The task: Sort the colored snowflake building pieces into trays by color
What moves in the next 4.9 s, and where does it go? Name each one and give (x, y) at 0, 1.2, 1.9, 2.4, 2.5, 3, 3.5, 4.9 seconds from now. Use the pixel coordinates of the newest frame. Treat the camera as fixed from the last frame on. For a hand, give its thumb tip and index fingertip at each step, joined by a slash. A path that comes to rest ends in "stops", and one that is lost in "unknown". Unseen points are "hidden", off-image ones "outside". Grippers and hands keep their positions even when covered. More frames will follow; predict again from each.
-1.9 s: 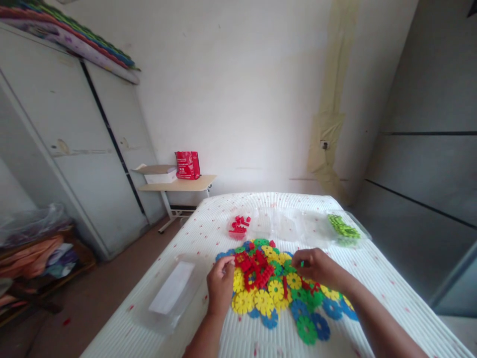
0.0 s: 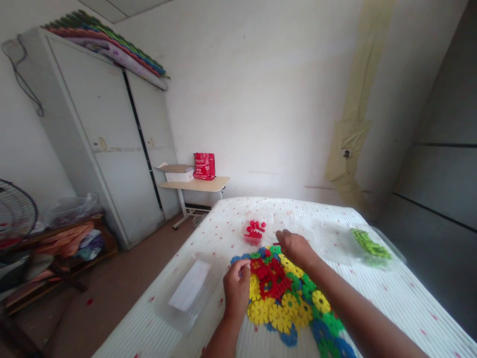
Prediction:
red square toothed frame: hidden (332, 294) (311, 268) (306, 270) (306, 269) (303, 272) (303, 276) (301, 278)
left hand: (247, 266)/(250, 263) (250, 269)/(253, 267) (278, 295)/(280, 279) (260, 273)/(260, 261) (259, 272)/(259, 260) (284, 298)/(288, 279) (266, 278)/(271, 279) (285, 284)/(289, 280)
right hand: (284, 243)/(279, 241) (339, 308)/(319, 278) (318, 279)/(312, 259) (312, 280)/(307, 262) (312, 280)/(308, 262) (311, 281)/(304, 263) (315, 285)/(299, 268) (312, 286)/(298, 270)

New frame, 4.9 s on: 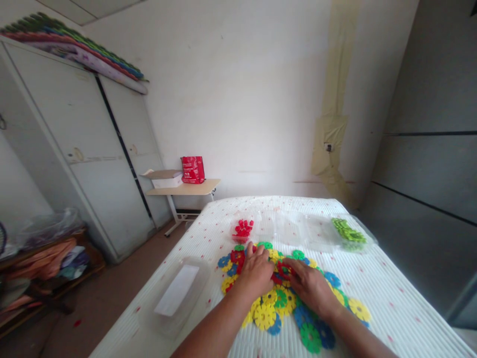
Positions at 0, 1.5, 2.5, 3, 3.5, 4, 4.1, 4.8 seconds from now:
red square toothed frame: (284, 270) (284, 271) (284, 270) (282, 276) (278, 279) (279, 278) (279, 278) (266, 264)
left hand: (270, 277)/(274, 274) (243, 245)/(244, 247) (256, 258)/(256, 256) (266, 272)/(267, 262) (270, 278)/(274, 269) (257, 270)/(262, 257) (253, 273)/(261, 254) (259, 262)/(259, 254)
right hand: (294, 277)/(281, 262) (291, 278)/(281, 264) (290, 276)/(283, 259) (285, 274)/(280, 271) (283, 280)/(280, 273) (286, 278)/(284, 274) (285, 278)/(285, 274) (287, 269)/(284, 260)

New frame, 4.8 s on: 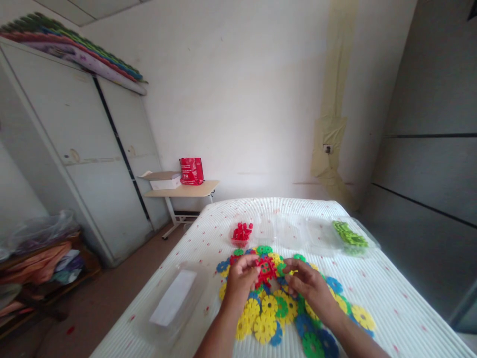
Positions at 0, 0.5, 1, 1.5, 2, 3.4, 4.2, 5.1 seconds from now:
red square toothed frame: (266, 270) (242, 224) (242, 224) (242, 224) (242, 224) hidden hidden hidden
red square toothed frame: (237, 262) (237, 262) (237, 262) (237, 261) (235, 243) (244, 226) (245, 228) hidden
left hand: (259, 267)/(259, 258) (236, 218)/(233, 213) (231, 257)/(232, 253) (233, 266)/(235, 252) (229, 245)/(229, 240) (238, 219)/(239, 219) (239, 231)/(243, 232) (252, 252)/(254, 250)
right hand: (287, 275)/(284, 265) (286, 274)/(284, 276) (285, 278)/(284, 283) stops

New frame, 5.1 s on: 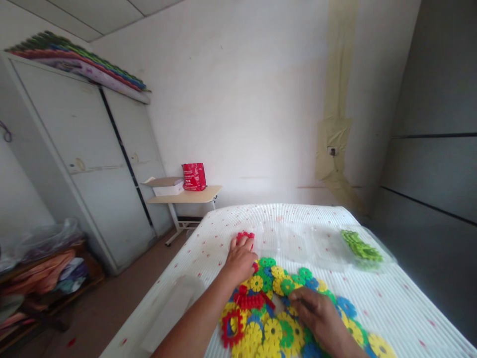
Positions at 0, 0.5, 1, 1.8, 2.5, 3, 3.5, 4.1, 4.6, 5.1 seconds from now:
red comb-shaped piece: (251, 301) (251, 301) (251, 301) (251, 300) (232, 236) (241, 237) (243, 240) hidden hidden hidden
red stick piece: (268, 300) (268, 300) (268, 300) (268, 300) (268, 300) (268, 300) (268, 300) (268, 301) (241, 271) (244, 281)
small red connector: (256, 266) (246, 250) hidden hidden hidden hidden hidden hidden hidden hidden
left hand: (254, 266)/(256, 264) (245, 256)/(249, 252) (240, 260)/(246, 257) (243, 307)/(249, 295) (231, 240)/(230, 237) (237, 238)/(235, 238) (228, 244)/(235, 239) (260, 295)/(266, 300) (236, 278)/(242, 270) (243, 292)/(247, 280)

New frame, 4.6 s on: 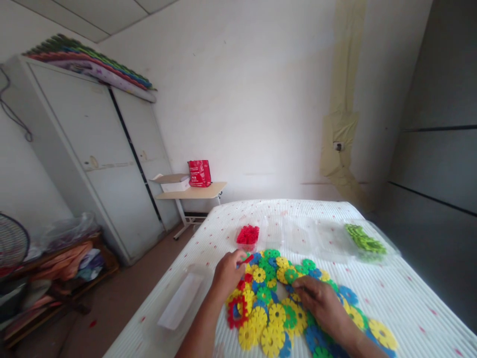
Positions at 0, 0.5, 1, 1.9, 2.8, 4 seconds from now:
red stick piece: (247, 261) (250, 270) (248, 231) (246, 239) (246, 239) hidden
small red connector: (248, 278) (245, 274) (245, 232) hidden hidden hidden
left hand: (241, 266)/(247, 260) (248, 279)/(252, 269) (247, 233)/(247, 228) (237, 286)/(245, 281) (233, 322)/(240, 307) (269, 281)/(280, 283)

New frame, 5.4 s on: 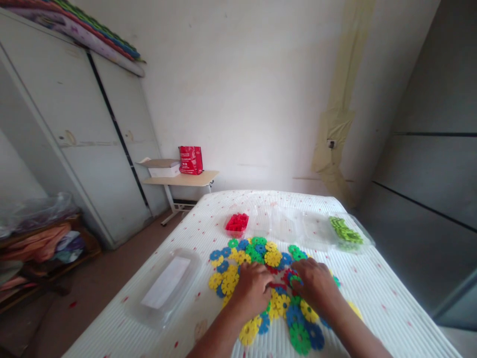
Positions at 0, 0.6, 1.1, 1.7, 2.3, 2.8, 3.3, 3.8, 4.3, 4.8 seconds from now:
red stick piece: (277, 285) (278, 288) (276, 278) (264, 262) (265, 262) (266, 260) (265, 256) (268, 259) (270, 260) (242, 233)
red square toothed frame: (291, 277) (291, 277) (291, 277) (293, 273) (292, 272) (295, 275) (288, 275) (276, 274) (274, 274) (245, 237)
left hand: (269, 289)/(276, 287) (270, 292)/(274, 288) (266, 281)/(274, 283) (258, 266)/(265, 266) (257, 266)/(264, 270) (257, 268)/(268, 269) (264, 269)/(269, 264) (274, 280)/(273, 266) (270, 285)/(275, 265) (244, 238)/(246, 229)
right hand: (297, 278)/(294, 275) (307, 278)/(301, 271) (316, 276)/(306, 272) (313, 278)/(306, 279) (297, 277)/(295, 275) (299, 280)/(298, 275) (293, 281)/(287, 269) (281, 287)/(272, 267) (280, 284)/(272, 262) (281, 276)/(275, 258)

